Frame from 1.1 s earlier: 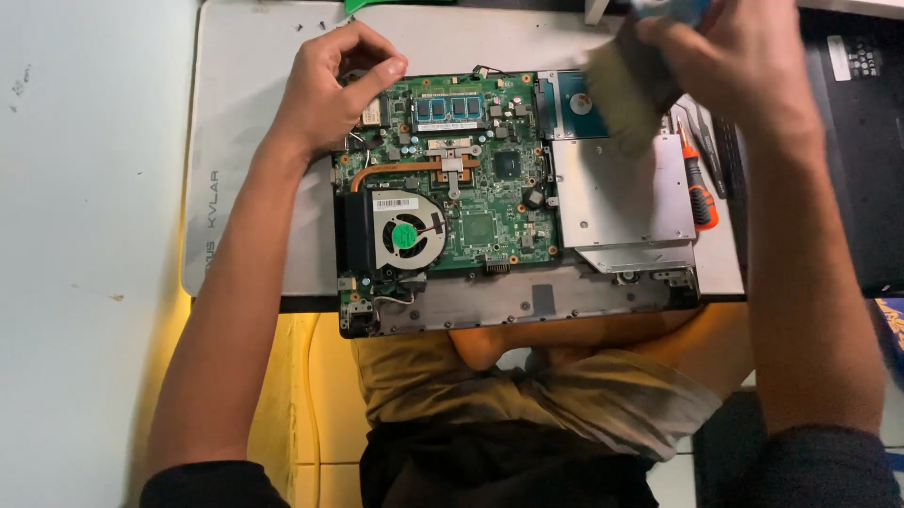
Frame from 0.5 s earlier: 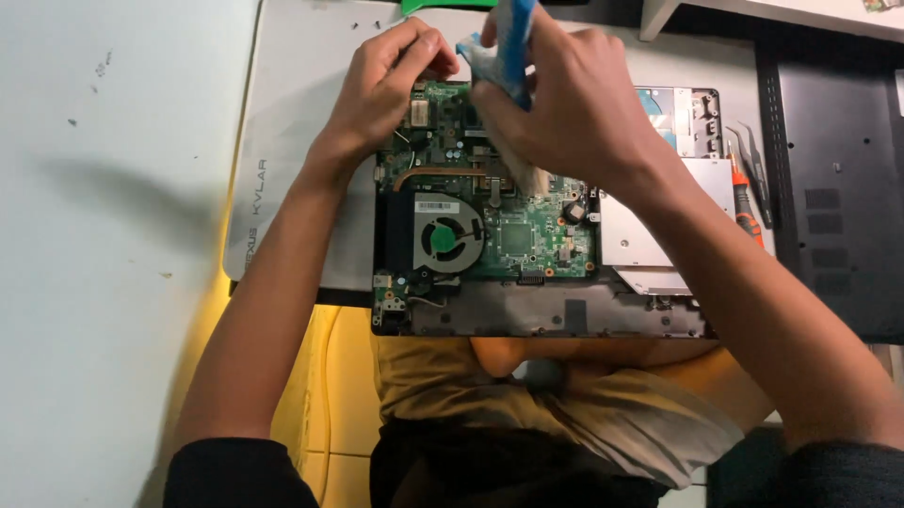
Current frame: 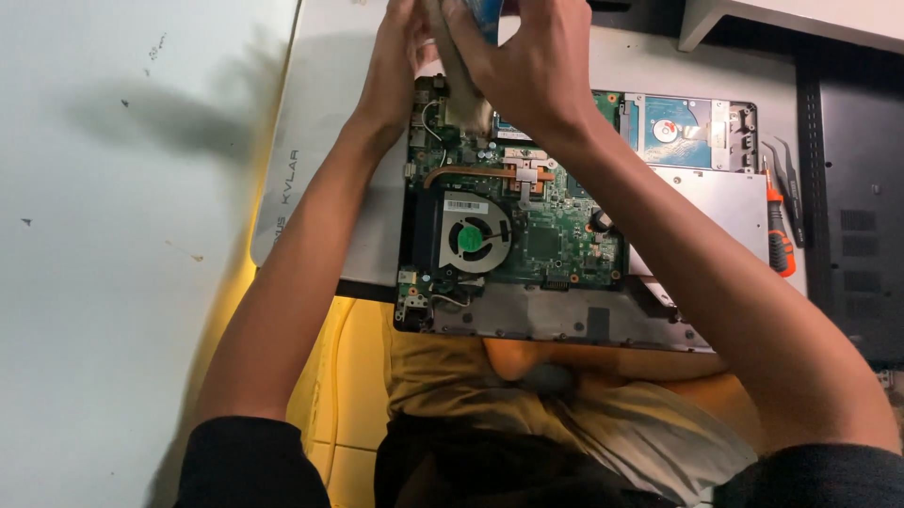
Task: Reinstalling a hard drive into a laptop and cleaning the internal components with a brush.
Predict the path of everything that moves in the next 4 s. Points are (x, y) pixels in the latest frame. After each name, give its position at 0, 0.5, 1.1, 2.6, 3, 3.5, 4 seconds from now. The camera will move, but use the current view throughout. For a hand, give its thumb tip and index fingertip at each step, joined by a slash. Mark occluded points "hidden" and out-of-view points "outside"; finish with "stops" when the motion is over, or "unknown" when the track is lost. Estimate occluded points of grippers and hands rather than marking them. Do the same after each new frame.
blue-handled paintbrush: (500, 54) (451, 30) (715, 56) (622, 233) (817, 226) outside outside
left hand: outside outside/(387, 14) (474, 27)/(484, 37) (483, 36)/(483, 39) (483, 42)/(485, 49) (478, 46)/(479, 51) (472, 59)/(475, 55)

